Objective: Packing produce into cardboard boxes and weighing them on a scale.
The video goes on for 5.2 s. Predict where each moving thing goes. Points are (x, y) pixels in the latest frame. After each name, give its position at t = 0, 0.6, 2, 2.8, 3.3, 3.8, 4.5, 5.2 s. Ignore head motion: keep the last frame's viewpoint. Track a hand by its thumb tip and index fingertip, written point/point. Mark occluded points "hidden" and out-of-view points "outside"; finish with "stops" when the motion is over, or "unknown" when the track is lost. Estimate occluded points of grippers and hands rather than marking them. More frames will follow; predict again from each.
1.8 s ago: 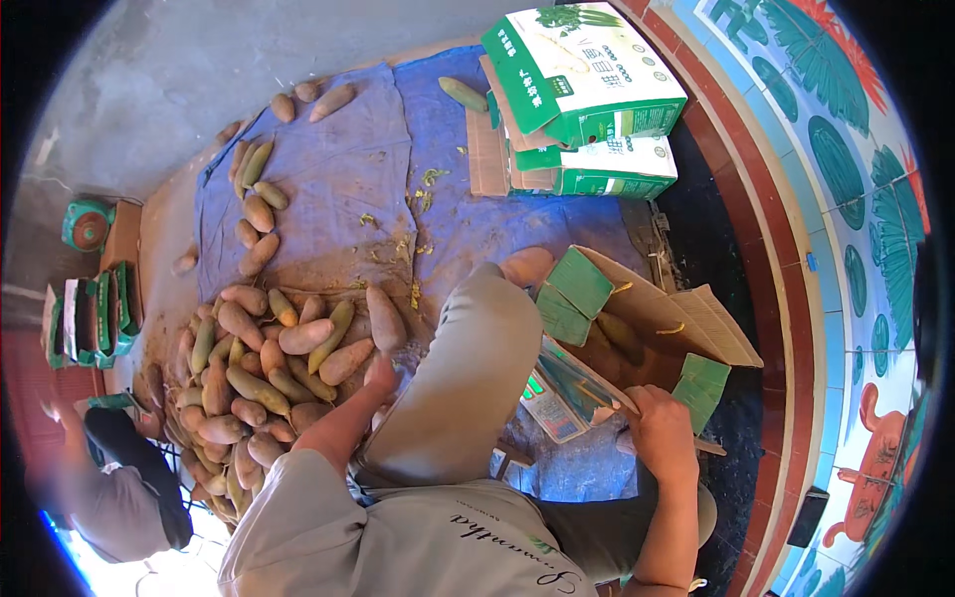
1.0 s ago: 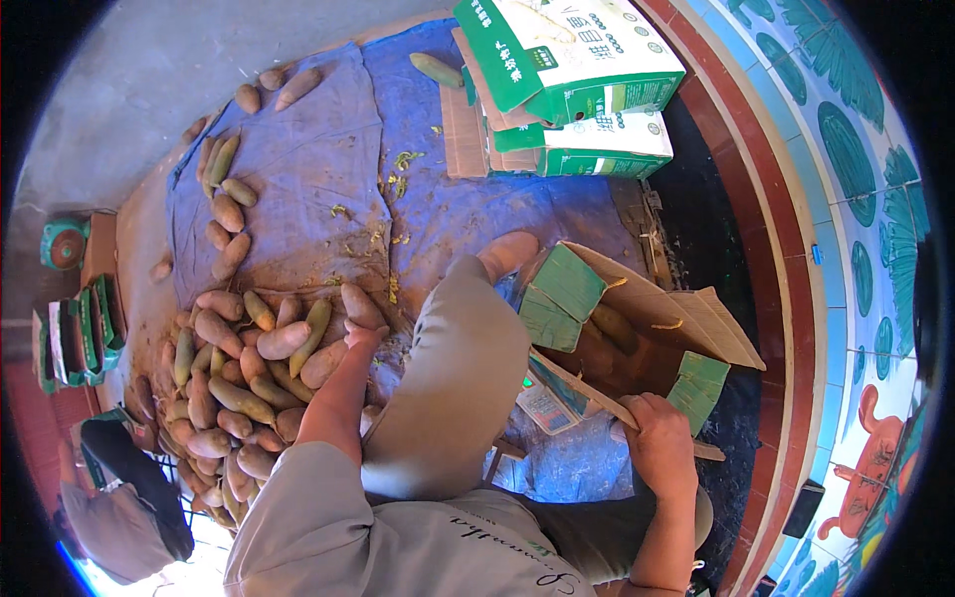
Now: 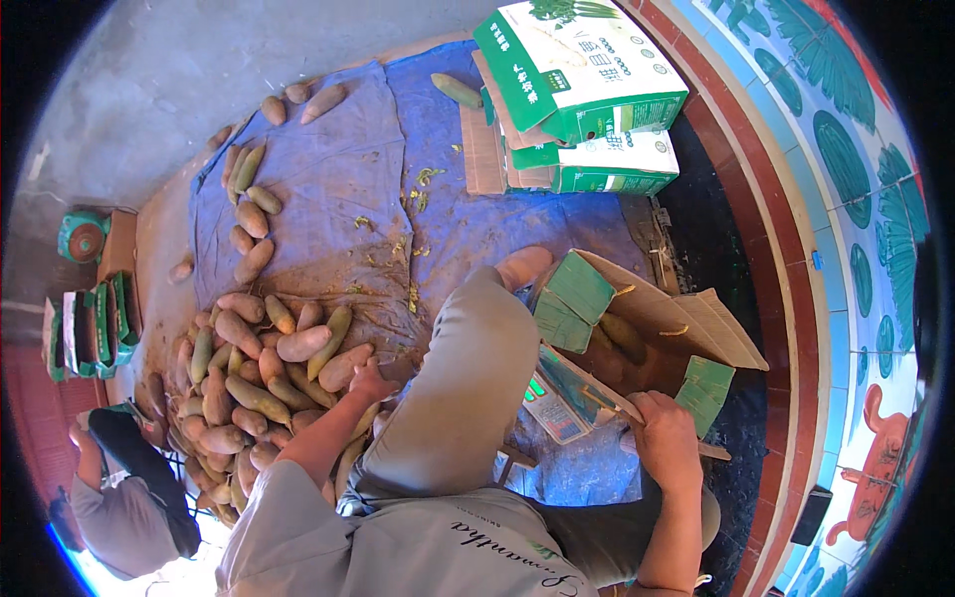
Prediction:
open green cardboard box with yellow handles: (636, 351) (635, 362) (645, 363) (642, 360) (635, 371) (635, 369) (634, 363) (621, 352)
large tapered brown radish: (400, 369) hidden (619, 341) (641, 359) stops
left hand: (400, 386)/(373, 357) (404, 368)/(382, 348) (624, 348)/(642, 306) (359, 299)/(357, 292) (361, 378)/(356, 375) (368, 379)/(359, 377) (365, 381)/(357, 369) (379, 420)/(376, 398)
right hand: (638, 421)/(638, 408) (632, 421)/(631, 415) (601, 421)/(604, 410) (619, 417)/(619, 411) (633, 416)/(634, 413) (634, 414)/(633, 411) (635, 418)/(637, 416) (638, 416)/(638, 407)

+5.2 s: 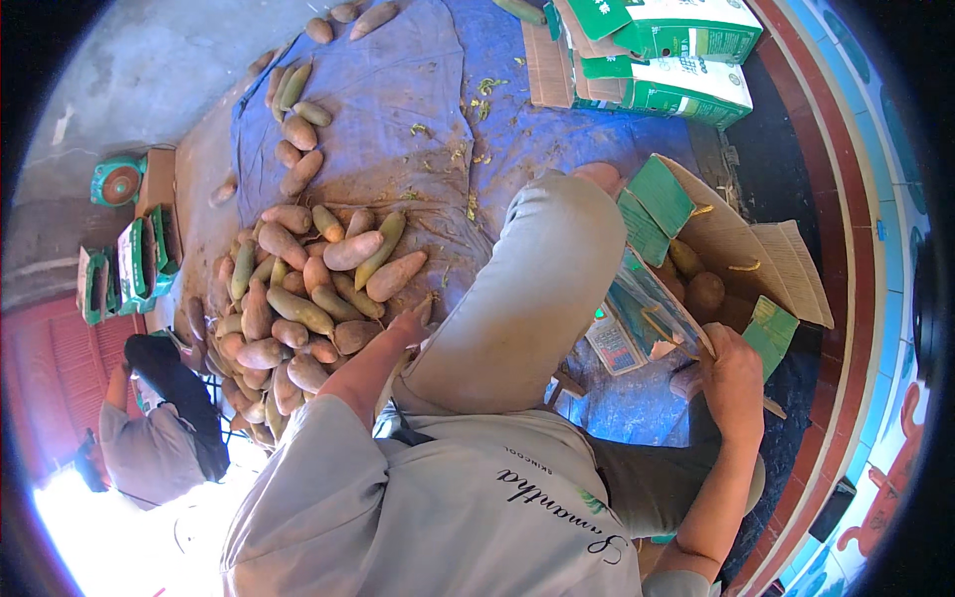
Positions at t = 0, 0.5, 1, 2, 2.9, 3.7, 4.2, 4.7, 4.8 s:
open green cardboard box with yellow handles: (698, 276) (703, 272) (705, 272) (706, 267) (712, 289) (724, 296) (717, 288) stops
reddish-brown radish: (352, 251) (352, 251) (352, 251) (352, 251) (360, 249) (694, 251) (677, 266) stops
left hand: (430, 335)/(429, 312) (446, 347)/(448, 324) (442, 350)/(448, 331) (492, 337)/(492, 322) (429, 240)/(409, 211) (692, 269)/(713, 219) (649, 159)/(662, 131) (656, 154)/(667, 132) (657, 153)/(666, 132)
right hand: (708, 349)/(709, 339) (717, 357)/(714, 341) (718, 356)/(715, 340) (717, 360)/(713, 338) (697, 361)/(696, 353) (681, 347)/(683, 339) (687, 345)/(689, 338) (695, 346)/(696, 340) (695, 346)/(696, 340)

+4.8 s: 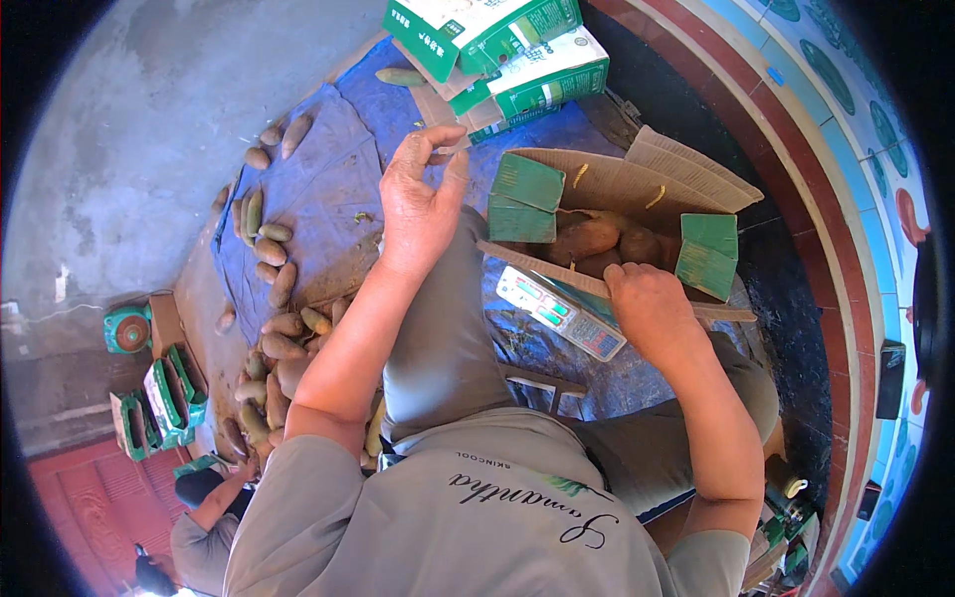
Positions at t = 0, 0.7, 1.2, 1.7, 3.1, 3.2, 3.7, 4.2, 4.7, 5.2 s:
open green cardboard box with yellow handles: (613, 234) (610, 243) (601, 236) (595, 228) (600, 224) (601, 223) (596, 222) (599, 223) (594, 220) (591, 221)
pale green radish: hidden hidden hidden hidden hidden hidden (427, 414) (420, 404) (414, 395) (384, 354)
left hand: (465, 157)/(462, 137) (392, 147)/(392, 127) (376, 287)/(369, 286) (413, 382)/(405, 372) (437, 390)/(422, 365) (440, 390)/(419, 362) (447, 399)/(435, 371) (444, 396)/(441, 395) (406, 369)/(398, 357) (349, 322)/(352, 331)
right hand: (626, 295)/(623, 289) (634, 291)/(633, 287) (637, 292)/(639, 287) (643, 292)/(636, 278) (652, 300)/(638, 275) (653, 300)/(637, 274) (649, 289)/(636, 271) stops

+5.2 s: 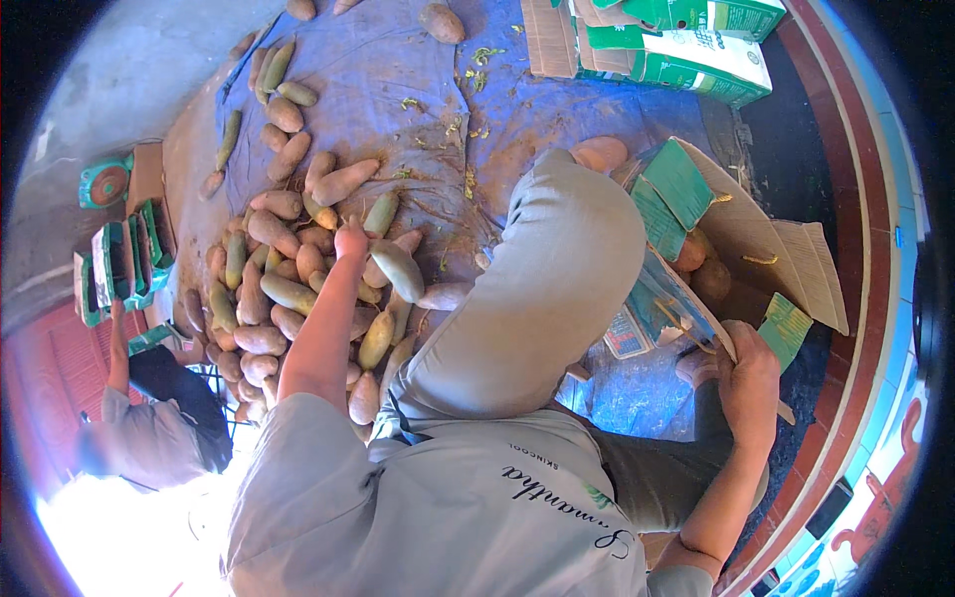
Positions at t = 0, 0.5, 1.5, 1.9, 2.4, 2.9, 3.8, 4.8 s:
open green cardboard box with yellow handles: (713, 257) (717, 260) (715, 260) (718, 261) (721, 283) (727, 278) stops
pale green radish: (397, 269) (428, 225) (416, 227) stops
long green radish: (398, 310) (398, 310) (398, 310) (395, 299) (392, 288) (389, 280) (755, 253) (728, 253)
left hand: (363, 217)/(363, 227) (371, 194)/(386, 199) (420, 269)/(422, 258) (428, 280)/(426, 274) (426, 292)/(420, 287) (383, 263)/(371, 254) (695, 126)/(657, 143) (437, 91)/(450, 80)
right hand: (730, 351)/(727, 332) (729, 355)/(729, 335) (734, 352)/(733, 332) (731, 352)/(731, 332) (715, 355)/(720, 342) (709, 346)/(712, 345) (702, 339)/(707, 330) (713, 335)/(725, 331)

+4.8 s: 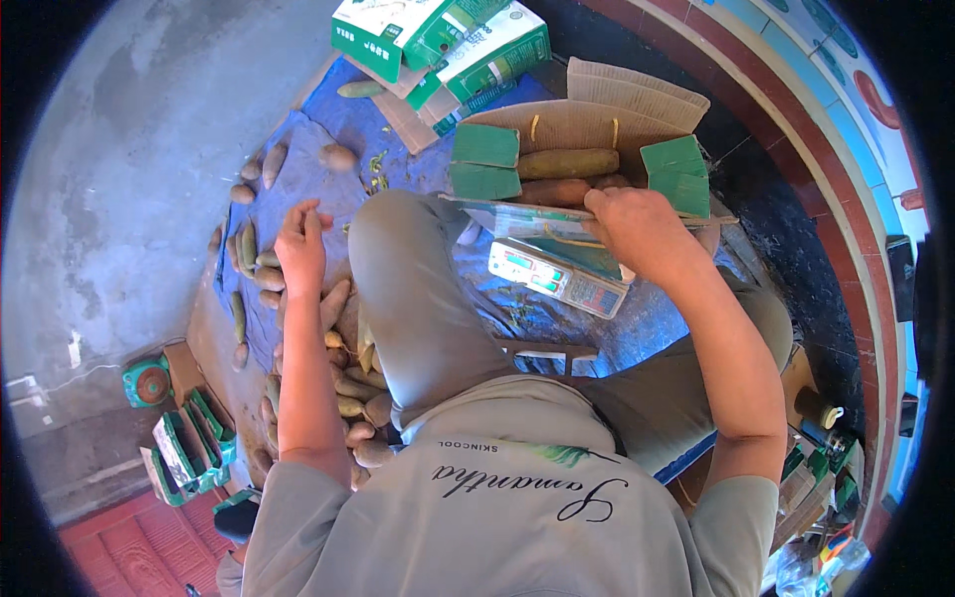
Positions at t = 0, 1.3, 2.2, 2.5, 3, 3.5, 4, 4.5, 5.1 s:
open green cardboard box with yellow handles: (579, 172) (575, 185) (575, 177) (588, 188) (570, 172) (587, 166) (584, 175) (572, 182) (567, 185)
plump yellow-green radish: hidden (421, 415) (436, 416) (425, 369) (292, 223) (544, 140) (579, 215) (579, 215) hidden
left hand: (314, 213)/(320, 202) (415, 373)/(406, 369) (434, 389)/(433, 386) (409, 354)/(415, 349) (237, 262)/(255, 254) (459, 116)/(479, 130) (420, 130)/(435, 124) (351, 271)/(349, 269) (401, 371)/(400, 369)
right hand: (594, 224)/(604, 213) (709, 134)/(701, 138) (672, 167)/(673, 174) (650, 188)/(653, 186) (643, 182)/(649, 177) (673, 180)/(679, 177) (671, 175)/(675, 171) (661, 174)/(664, 168) (654, 168)/(660, 161)

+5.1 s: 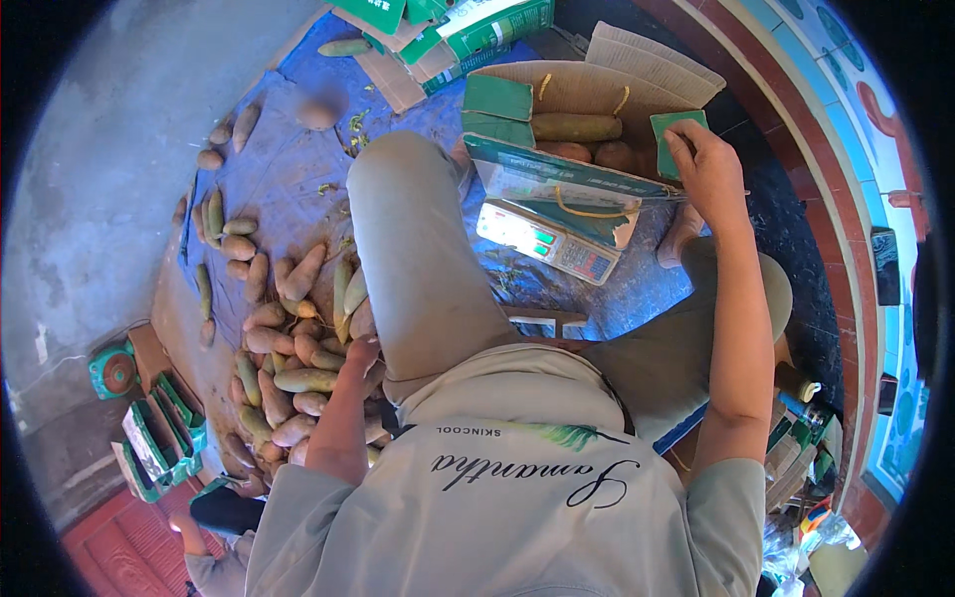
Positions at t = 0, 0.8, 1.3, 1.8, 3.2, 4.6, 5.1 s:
olive-green radish: (306, 381) (306, 381) (306, 381) (306, 381) (304, 380) (320, 363) (316, 264)
left hand: (381, 340)/(379, 338) (395, 363)/(396, 362) (413, 360)/(416, 356) (398, 372)/(376, 362) (343, 393)/(328, 371) (352, 356)/(340, 347) (307, 285)/(289, 282)
right hand: (673, 137)/(676, 132) (689, 132)/(692, 128) (689, 127)/(693, 122) (723, 128)/(723, 122) (716, 130)/(713, 125) (690, 143)/(695, 141) (689, 166)/(698, 172)

